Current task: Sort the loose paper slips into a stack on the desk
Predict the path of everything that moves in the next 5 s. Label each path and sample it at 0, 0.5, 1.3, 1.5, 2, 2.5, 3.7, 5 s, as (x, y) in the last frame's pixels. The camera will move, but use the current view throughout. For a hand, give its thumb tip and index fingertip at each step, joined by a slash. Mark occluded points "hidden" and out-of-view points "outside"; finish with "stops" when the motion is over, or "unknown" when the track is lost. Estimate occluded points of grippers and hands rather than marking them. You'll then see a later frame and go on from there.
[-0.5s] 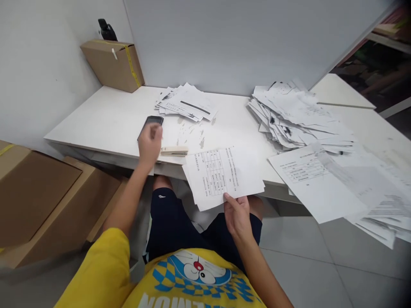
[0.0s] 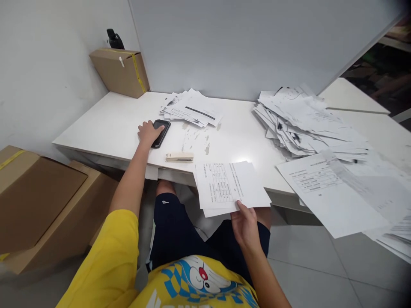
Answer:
white paper slips with a large printed table: (230, 187) (234, 191) (274, 185) (263, 160) (242, 160) (235, 186) (217, 179) (220, 178)
left hand: (164, 128)/(153, 126) (155, 137)/(158, 137) (210, 197)/(204, 168) (216, 164)/(209, 152) (214, 164)/(202, 148) (204, 181)/(199, 168) (183, 169)/(188, 154) (185, 163)/(192, 153)
right hand: (238, 199)/(240, 188) (234, 206)/(235, 194) (238, 190)/(241, 179) (258, 171)/(268, 160) (260, 166)/(265, 163) (261, 193)/(263, 182) (242, 185)/(246, 174) (247, 187)/(252, 174)

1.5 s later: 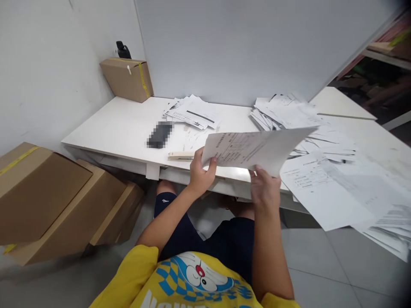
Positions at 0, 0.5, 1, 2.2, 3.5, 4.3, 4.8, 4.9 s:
white paper slips with a large printed table: (254, 151) (237, 156) (231, 181) (215, 176) (217, 176) (200, 107) (215, 107) (205, 106)
left hand: (214, 159)/(208, 149) (213, 161)/(202, 147) (204, 177)/(199, 165) (184, 166)/(189, 153) (186, 161)/(192, 152) (182, 162)/(191, 148) stops
right hand: (253, 167)/(263, 157) (255, 164)/(261, 161) (257, 188)/(259, 180) (239, 182)/(243, 172) (244, 183)/(249, 172) (210, 110)/(220, 106) (214, 124)/(219, 121) (212, 125)/(214, 121)

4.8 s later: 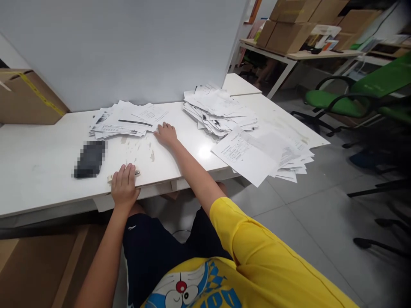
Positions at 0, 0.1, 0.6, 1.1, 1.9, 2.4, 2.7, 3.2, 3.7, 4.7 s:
white paper slips with a large printed table: (149, 116) (138, 117) (121, 120) (122, 118) (122, 122) stops
white paper slips with a small printed table: hidden hidden hidden hidden (211, 100) (210, 102) (210, 99) (209, 111) (188, 182) (188, 191)
left hand: (135, 183)/(133, 166) (134, 184)/(133, 167) (133, 185)/(131, 170) (133, 183)/(131, 169) (134, 184)/(132, 169) (137, 184)/(131, 171) (137, 184)/(131, 171) (136, 187)/(133, 171) (192, 204)/(186, 192) (169, 200)/(171, 199)
right hand: (154, 133)/(158, 128) (152, 134)/(154, 130) (133, 133)/(129, 126) (143, 128)/(145, 121) (217, 111)/(222, 110) (221, 111)/(221, 112) (218, 112)/(223, 110) (215, 128)/(214, 131) (214, 194)/(206, 187) (215, 188)/(215, 184)

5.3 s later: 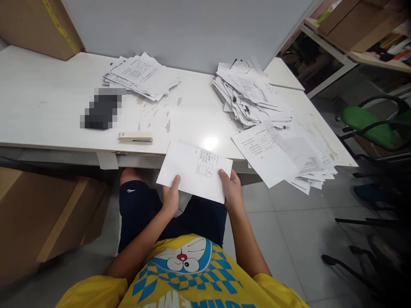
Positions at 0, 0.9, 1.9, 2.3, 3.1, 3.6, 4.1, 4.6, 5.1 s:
white paper slips with a small printed table: (195, 171) (193, 170) (181, 163) (179, 162) (180, 162) (180, 163) (182, 162) (233, 124) (145, 66)
left hand: (177, 174)/(172, 168) (172, 175)/(180, 190) (137, 178)/(139, 174) (144, 155)/(152, 138) (144, 144)/(148, 133) (146, 145)/(150, 135) (146, 145)/(148, 133) (149, 148)/(145, 130) (151, 150)/(143, 132)
right hand: (221, 168)/(219, 166) (216, 179)/(217, 172) (206, 170)/(205, 159) (205, 167)/(202, 160) (207, 167)/(202, 159) (207, 167)/(203, 158) (208, 169)/(206, 158) (257, 144)/(261, 132) (170, 84)/(173, 87)

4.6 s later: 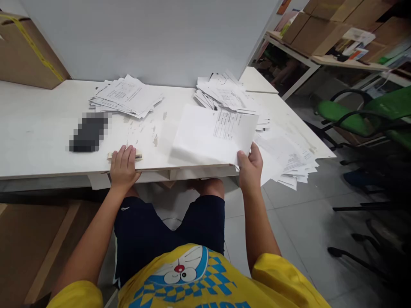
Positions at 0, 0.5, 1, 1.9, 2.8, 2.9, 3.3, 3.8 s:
white paper slips with printed form text: (268, 163) (268, 163) (268, 163) (256, 151) (190, 184) (186, 184) (180, 179) (178, 177)
white paper slips with a small printed table: (215, 135) (131, 91) (138, 102) stops
left hand: (141, 165)/(135, 149) (143, 167)/(134, 150) (141, 164)/(132, 149) (143, 165)/(127, 149) (172, 187)/(173, 183) (172, 190)/(169, 184) (164, 192)/(160, 178) (158, 181)/(160, 175)
right hand: (239, 152)/(242, 139) (156, 104)/(159, 106) (172, 119)/(170, 112) (262, 140)/(264, 136) (203, 187)/(202, 180) (203, 185)/(200, 180) (200, 183)/(199, 180) (199, 176)/(198, 170)

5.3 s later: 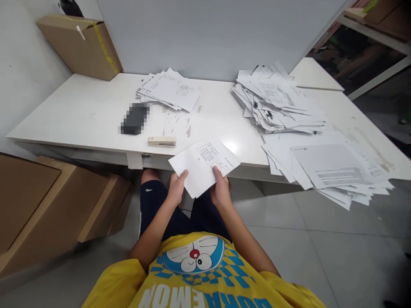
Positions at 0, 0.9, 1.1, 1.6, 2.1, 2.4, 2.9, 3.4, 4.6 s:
white paper slips with printed form text: (204, 165) (202, 163) (202, 163) (203, 164) (205, 163) (207, 164) (208, 161) (201, 157) (201, 156)
left hand: (189, 168)/(190, 168) (180, 159)/(180, 157) (178, 161)/(180, 160) (181, 163)/(183, 163) (184, 163)/(182, 159) (185, 159)/(184, 152) (186, 156)/(182, 145) (163, 154)/(163, 140) (168, 146)/(170, 135)
right hand: (215, 166)/(214, 161) (205, 172)/(205, 164) (205, 171)/(204, 164) (205, 173)/(207, 162) (205, 173)/(209, 161) (207, 175)/(214, 161) (208, 172)/(214, 158) (200, 169)/(205, 156) (200, 168)/(204, 156)

